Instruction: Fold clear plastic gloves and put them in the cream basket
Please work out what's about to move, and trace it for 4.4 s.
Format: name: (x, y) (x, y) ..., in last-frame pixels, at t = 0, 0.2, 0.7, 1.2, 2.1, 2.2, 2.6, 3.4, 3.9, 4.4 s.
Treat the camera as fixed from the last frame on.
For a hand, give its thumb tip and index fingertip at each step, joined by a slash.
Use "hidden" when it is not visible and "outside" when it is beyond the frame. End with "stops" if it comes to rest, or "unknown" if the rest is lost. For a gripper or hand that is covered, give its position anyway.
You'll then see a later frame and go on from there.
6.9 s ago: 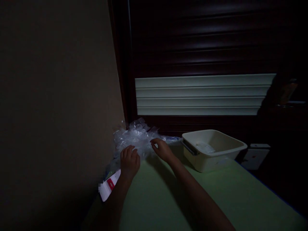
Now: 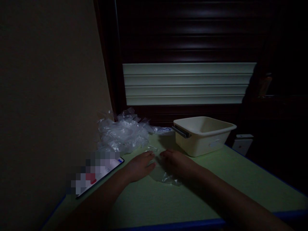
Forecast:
clear plastic glove: (161, 168) (162, 169) (159, 172) (158, 170) (155, 171) (159, 169) (161, 167) (160, 174) (161, 175) (164, 174)
left hand: (156, 165)/(159, 157) (157, 167)/(157, 157) (156, 167)/(154, 157) (155, 167)/(152, 154) (155, 168)/(147, 154) (156, 168)/(147, 154) (155, 168)/(147, 154) (153, 179)/(142, 155) (158, 169)/(153, 155) (157, 170)/(153, 156)
right hand: (164, 160)/(160, 160) (173, 160)/(170, 163) (178, 156)/(173, 157) (166, 173)/(165, 175) (161, 164)/(158, 163) (171, 168)/(170, 166) (177, 153)/(172, 152) (159, 162)/(161, 151) (162, 162)/(165, 152) (163, 161)/(159, 152)

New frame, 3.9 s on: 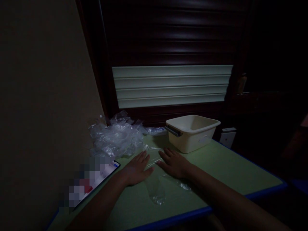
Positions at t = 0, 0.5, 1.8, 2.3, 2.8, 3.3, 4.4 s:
clear plastic glove: (158, 175) (161, 173) (158, 164) stops
left hand: (154, 169)/(149, 156) (154, 170)/(149, 157) (150, 172)/(152, 174) (149, 169)/(151, 164) (156, 181)/(158, 180) (156, 180)/(155, 179) (159, 185)/(155, 178)
right hand: (158, 162)/(160, 152) (158, 160)/(155, 152) (162, 162)/(163, 170) (168, 166)/(159, 165) (164, 180)/(155, 177) (164, 174)/(157, 175) (164, 178)/(160, 178)

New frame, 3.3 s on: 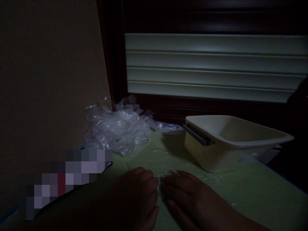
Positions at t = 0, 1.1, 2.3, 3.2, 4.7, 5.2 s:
clear plastic glove: (161, 177) (161, 177) (165, 181) (168, 183) (162, 182) (162, 184)
left hand: (154, 206)/(153, 203) (157, 212)/(154, 199) (154, 211)/(153, 213) (160, 204)/(161, 210) (161, 221)/(158, 222) (149, 206)/(148, 207)
right hand: (170, 201)/(157, 198) (168, 208)/(161, 204) outside (178, 219)/(184, 221) (178, 204)/(169, 202) (182, 204)/(176, 204)

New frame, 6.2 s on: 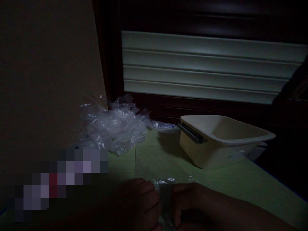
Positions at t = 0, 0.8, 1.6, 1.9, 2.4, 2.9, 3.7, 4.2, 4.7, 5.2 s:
clear plastic glove: (161, 180) (160, 183) (158, 185) (159, 186) (158, 184) (157, 183) (156, 189) (156, 189) (157, 185) (164, 181)
left hand: (157, 223)/(157, 215) (160, 225)/(152, 222) (154, 212)/(145, 217) (152, 205)/(146, 212) (157, 213)/(150, 218) (155, 223)/(154, 220) (112, 177)/(108, 177) (90, 180)/(92, 174) (107, 179)/(109, 175) (177, 228)/(175, 221)
right hand: outside outside/(163, 220) (173, 209)/(168, 206) (175, 205)/(172, 196) (171, 198)/(162, 197) (171, 193)/(155, 187) (177, 193)/(156, 179) (174, 192)/(156, 178) (175, 188)/(158, 177) (189, 202)/(180, 206)

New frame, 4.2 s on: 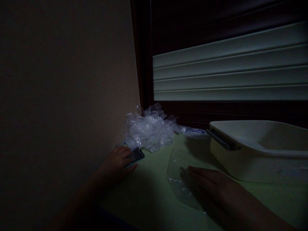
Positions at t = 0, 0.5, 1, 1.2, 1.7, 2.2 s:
clear plastic glove: (184, 181) (185, 179) (192, 177) (191, 173) (194, 178) (198, 184)
left hand: (135, 164)/(135, 161) (147, 165)/(147, 162) (204, 218)/(201, 212) unknown
right hand: (200, 187)/(184, 173) (202, 184)/(186, 173) (215, 198)/(207, 199) (222, 219)/(215, 210) (221, 230)/outside (218, 213)/(215, 216)

